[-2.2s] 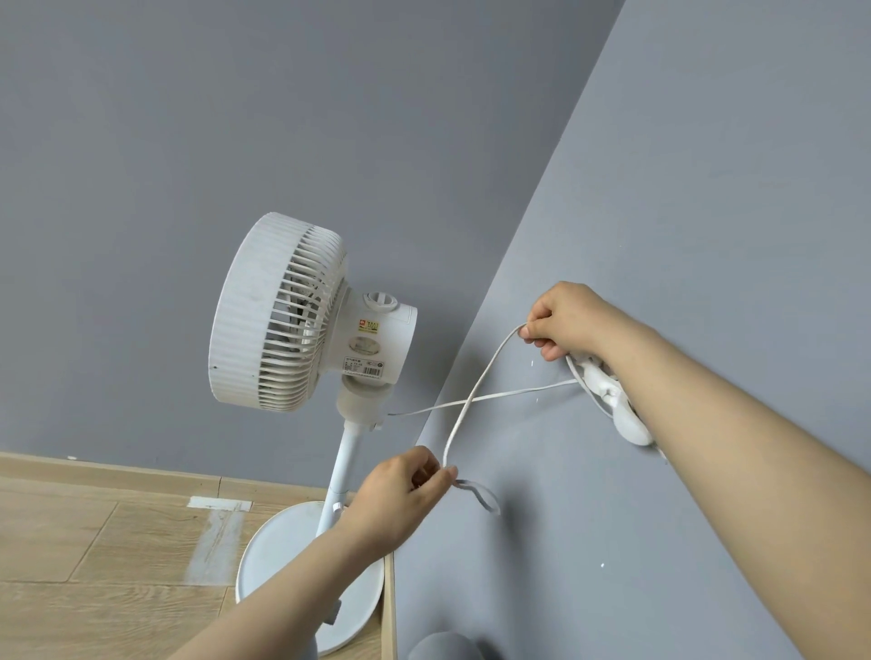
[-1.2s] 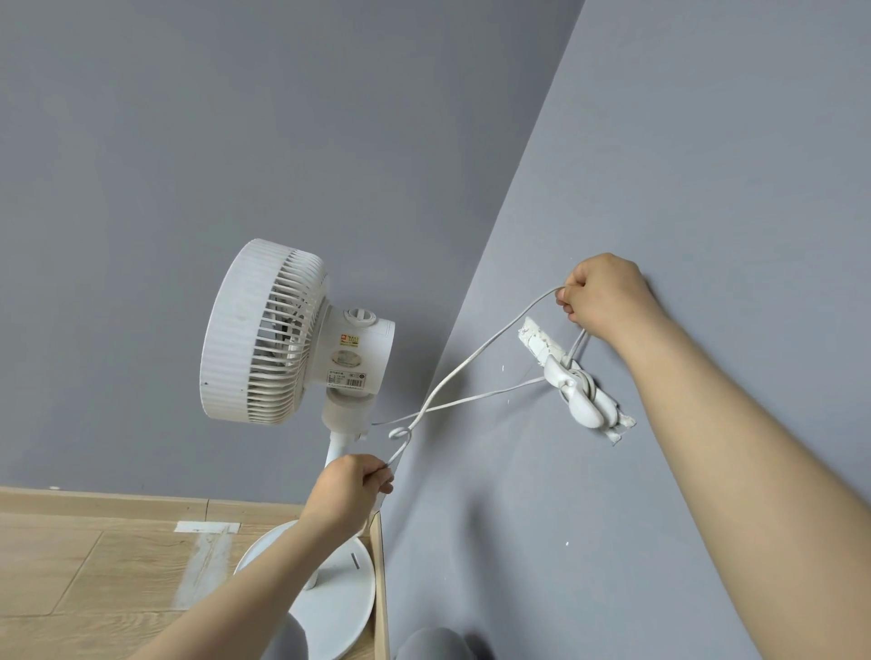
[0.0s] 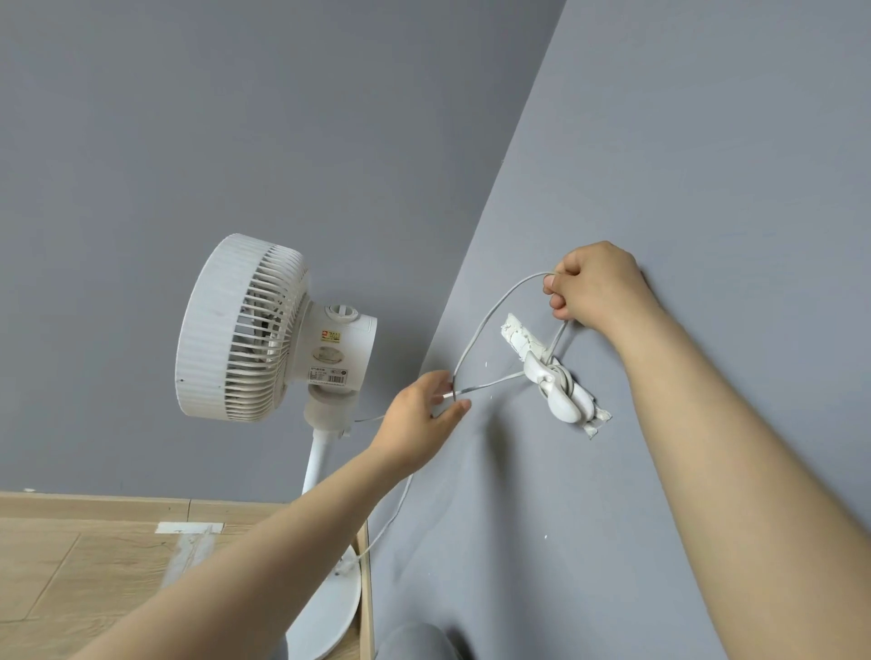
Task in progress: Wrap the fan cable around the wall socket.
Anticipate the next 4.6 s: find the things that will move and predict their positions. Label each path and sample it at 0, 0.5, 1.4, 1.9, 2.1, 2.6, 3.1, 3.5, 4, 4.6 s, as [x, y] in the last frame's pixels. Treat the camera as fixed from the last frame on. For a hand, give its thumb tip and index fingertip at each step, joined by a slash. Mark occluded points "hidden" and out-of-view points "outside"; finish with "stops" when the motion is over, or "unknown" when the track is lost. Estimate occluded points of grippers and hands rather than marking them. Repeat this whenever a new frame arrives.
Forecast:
white fan power cable with plug: [472, 340] [486, 364] [493, 425] [484, 450] [479, 449] [468, 460] [444, 461] [410, 459] [392, 425] [411, 386]
left hand: [466, 399]/[451, 377] [430, 412]/[442, 431] [417, 453]/[430, 470] [402, 467]/[412, 483] [398, 466]/[407, 483] [409, 496]/[413, 506] [402, 490]/[397, 497] [373, 474]/[364, 482] [371, 462]/[376, 474] [381, 438]/[389, 447]
right hand: [554, 279]/[550, 292] [574, 320]/[566, 328] [571, 442]/[558, 430] [536, 476]/[552, 436] [525, 469]/[547, 429] [510, 448]/[526, 410] [468, 455]/[461, 423] [433, 450]/[409, 429] [414, 409]/[410, 413] [442, 357]/[447, 360]

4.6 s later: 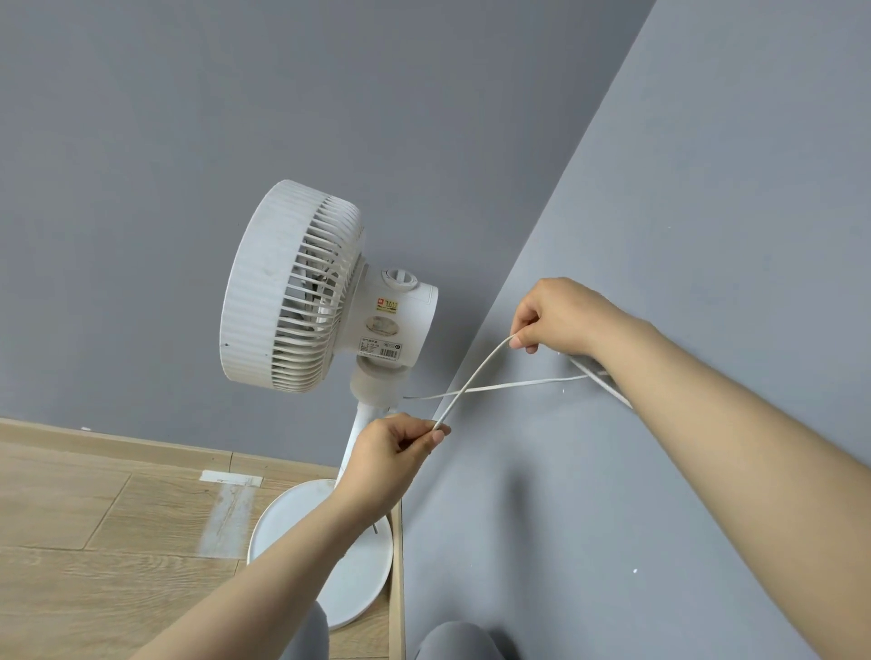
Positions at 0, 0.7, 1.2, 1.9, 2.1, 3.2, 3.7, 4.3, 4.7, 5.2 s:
white fan power cable with plug: [476, 373] [526, 339] [563, 335] [587, 382] [576, 418] [541, 478] [526, 466] [478, 472] [435, 464] [445, 408]
left hand: [439, 429]/[448, 440] [477, 411]/[486, 420] [508, 412]/[515, 430] [480, 432]/[496, 443] [470, 443]/[491, 455] [462, 500]/[474, 525] [450, 498]/[459, 500] [438, 485]/[431, 497] [404, 485]/[402, 494] [404, 476]/[411, 478]
right hand: [514, 342]/[520, 346] [604, 292]/[602, 297] [664, 280]/[656, 274] [709, 404]/[702, 410] [691, 446]/[681, 443] [601, 491]/[594, 459] [591, 472]/[584, 441] [513, 482]/[484, 457] [470, 447]/[464, 449] [486, 377]/[494, 386]

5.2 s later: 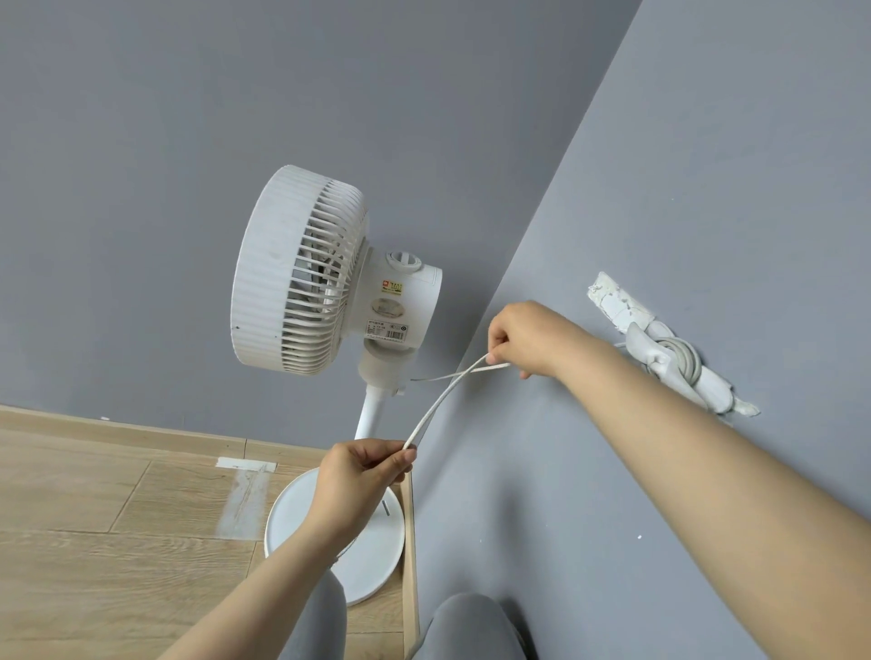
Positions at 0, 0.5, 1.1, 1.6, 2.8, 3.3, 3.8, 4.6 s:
white fan power cable with plug: [452, 386] [485, 365] [518, 346] [543, 319] [576, 402] [555, 439] [527, 445] [479, 435]
left hand: [413, 453]/[420, 454] [432, 450]/[436, 455] [450, 439]/[453, 443] [469, 415]/[475, 422] [456, 442]/[458, 456] [449, 464]/[456, 475] [457, 474]/[459, 493] [434, 449]/[431, 463]
right hand: [492, 355]/[499, 364] [549, 302]/[553, 304] [603, 269]/[602, 275] [659, 234]/[655, 245] [713, 418]/[703, 416] [662, 484]/[649, 469] [585, 448]/[575, 438] [518, 426]/[499, 408]

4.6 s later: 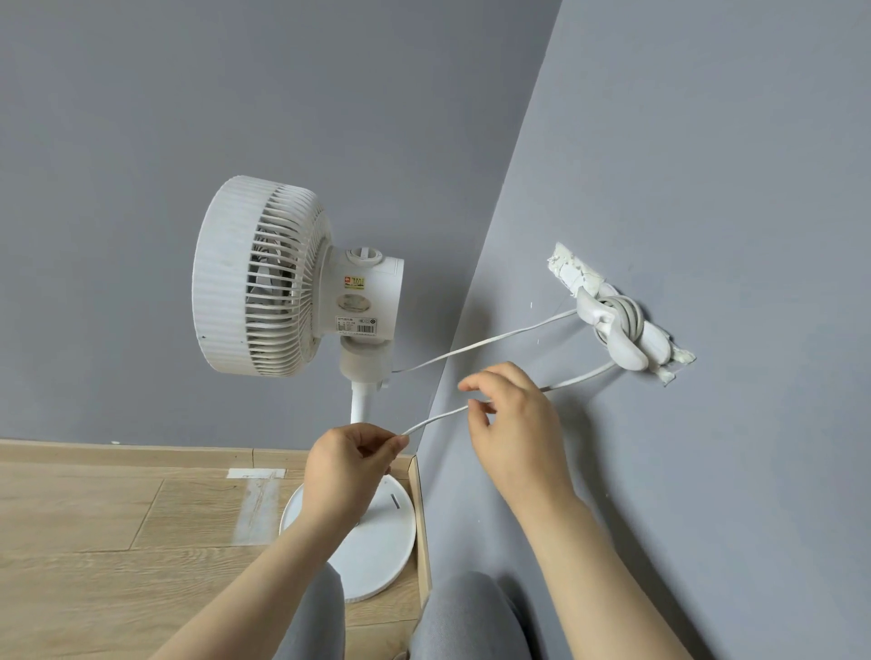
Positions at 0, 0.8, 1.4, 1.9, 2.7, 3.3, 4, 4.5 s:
white fan power cable with plug: [446, 414] [413, 414] [437, 346] [481, 316] [540, 302] [539, 369] [555, 445] [539, 393]
left hand: [407, 432]/[403, 446] [383, 437]/[383, 447] [398, 415]/[406, 420] [432, 385]/[440, 394] [454, 378]/[460, 389] [439, 411]/[445, 424] [491, 466]/[481, 483] [468, 399]/[464, 428]
right hand: [481, 400]/[461, 385] [442, 396]/[436, 399] [480, 298]/[489, 297] [546, 253]/[552, 252] [648, 237]/[655, 245] [652, 363]/[634, 349] [609, 438]/[604, 421] [579, 439]/[577, 402]

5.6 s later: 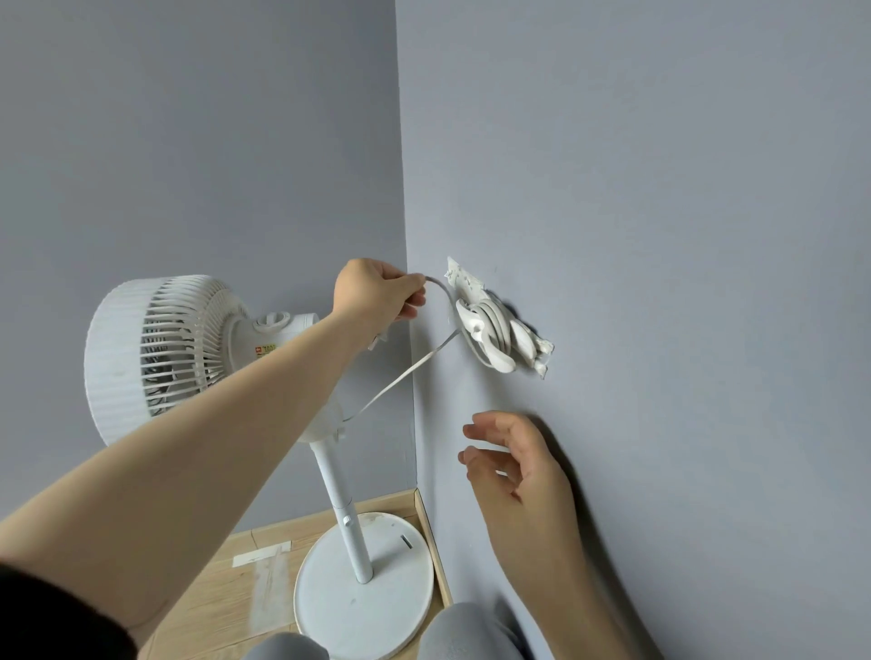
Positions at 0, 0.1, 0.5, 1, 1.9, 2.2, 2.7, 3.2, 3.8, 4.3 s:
white fan power cable with plug: [470, 316] [478, 312] [478, 312] [483, 312] [489, 326] [509, 339] [529, 348] [519, 370] [499, 328] [500, 330]
left hand: [416, 277]/[420, 292] [423, 263]/[428, 279] [441, 232]/[445, 254] [470, 238]/[470, 253] [494, 293]/[493, 298] [517, 311]/[513, 319] [503, 327]/[481, 344] [515, 357]/[485, 370] [514, 352]/[485, 368] [480, 367]/[466, 386]
right hand: [471, 454]/[465, 427] [470, 452]/[464, 427] [471, 448]/[468, 424] [470, 447]/[471, 419] [496, 421]/[487, 408] [509, 410]/[491, 403] [550, 420]/[551, 451] [527, 435]/[527, 460] [491, 413]/[488, 412] [490, 447]/[490, 454]

